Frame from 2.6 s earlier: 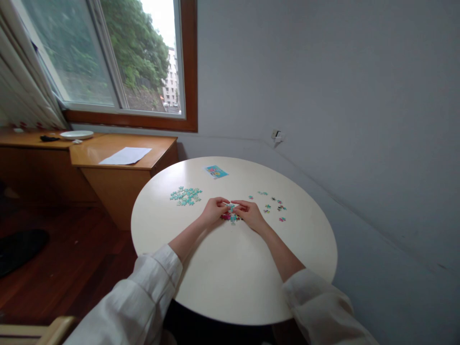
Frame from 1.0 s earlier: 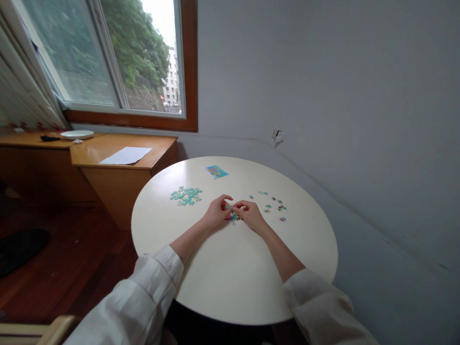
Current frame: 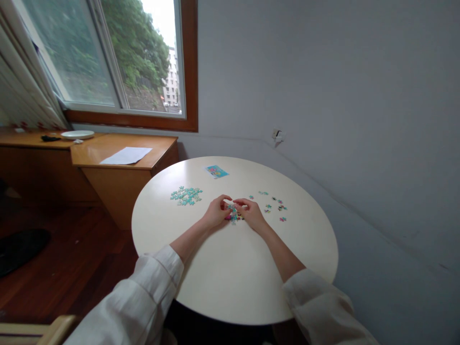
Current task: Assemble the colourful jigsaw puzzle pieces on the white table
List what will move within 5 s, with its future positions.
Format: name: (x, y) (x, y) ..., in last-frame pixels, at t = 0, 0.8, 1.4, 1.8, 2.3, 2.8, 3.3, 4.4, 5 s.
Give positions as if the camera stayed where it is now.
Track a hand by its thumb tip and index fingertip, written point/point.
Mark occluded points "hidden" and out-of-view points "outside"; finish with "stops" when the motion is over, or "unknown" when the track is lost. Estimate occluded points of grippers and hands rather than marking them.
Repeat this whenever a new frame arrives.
light teal puzzle piece: (231, 206) (220, 202) (220, 203) (221, 203) (221, 204) (221, 204) (222, 205) (228, 207) (230, 207)
left hand: (233, 211)/(232, 202) (220, 206)/(219, 199) (218, 207)/(221, 202) (218, 206)/(221, 202) (219, 207)/(221, 202) (220, 206)/(221, 202) (217, 204)/(220, 202) (219, 208)/(224, 208) (220, 208)/(225, 208)
right hand: (234, 205)/(233, 204) (238, 207)/(234, 206) (232, 217)/(229, 217) (230, 220)/(227, 220) (232, 214)/(229, 216) (233, 213)/(230, 214) (238, 206)/(235, 206) stops

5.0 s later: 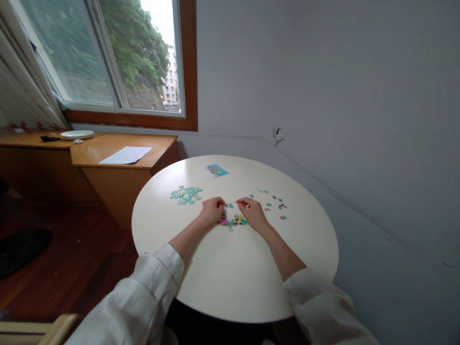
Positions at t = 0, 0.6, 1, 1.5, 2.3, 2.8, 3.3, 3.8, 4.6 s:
right hand: (239, 204)/(235, 204) (241, 202)/(237, 203) (245, 201)/(240, 201) (261, 196)/(256, 194) (254, 207)/(256, 204) stops

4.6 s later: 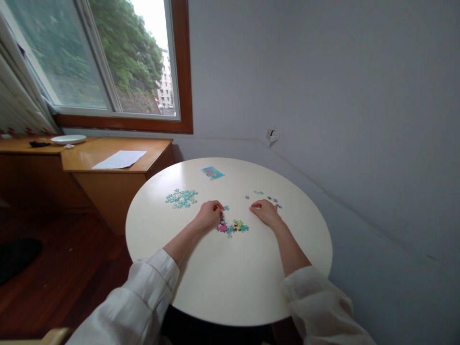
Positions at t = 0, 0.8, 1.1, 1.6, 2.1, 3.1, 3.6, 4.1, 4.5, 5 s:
right hand: (251, 208)/(251, 208) (253, 205)/(250, 205) (253, 205)/(250, 205) (252, 205)/(249, 205) (252, 205)/(249, 205) (259, 204)/(266, 201) (261, 202)/(260, 198) (262, 205)/(265, 206) (270, 205)/(268, 205) (268, 206)/(268, 207)

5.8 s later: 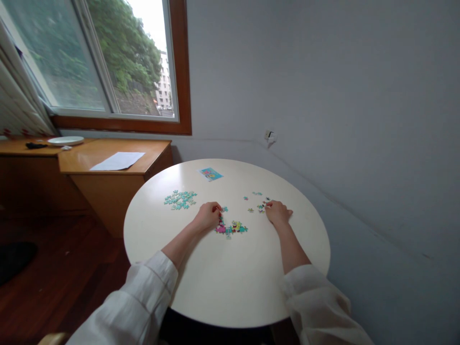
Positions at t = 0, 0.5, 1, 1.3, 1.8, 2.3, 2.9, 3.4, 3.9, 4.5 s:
puzzle piece with black patch: hidden (266, 204) (265, 204) (264, 204) (261, 203) (261, 200) (258, 200) stops
right hand: (268, 207)/(267, 206) (267, 207)/(267, 207) (266, 207)/(265, 206) (265, 207)/(264, 206) (264, 204)/(263, 204) (263, 201)/(262, 201) (259, 203)/(258, 200) stops

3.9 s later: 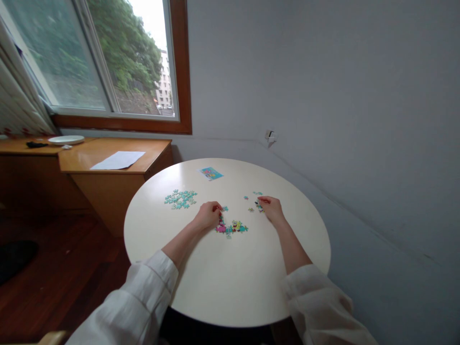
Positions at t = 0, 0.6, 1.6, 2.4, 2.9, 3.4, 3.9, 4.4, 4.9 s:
puzzle piece with black patch: (257, 202) (257, 203) (251, 202) (250, 202) (242, 212) (241, 214) (239, 216) (239, 222) (239, 236)
right hand: (258, 201)/(257, 199) (258, 201)/(256, 199) (251, 200)/(249, 200) (248, 201)/(248, 201) (241, 210)/(242, 209) (239, 211)/(241, 211) (239, 214)/(241, 215) (237, 221)/(240, 223) (237, 231)/(239, 232)

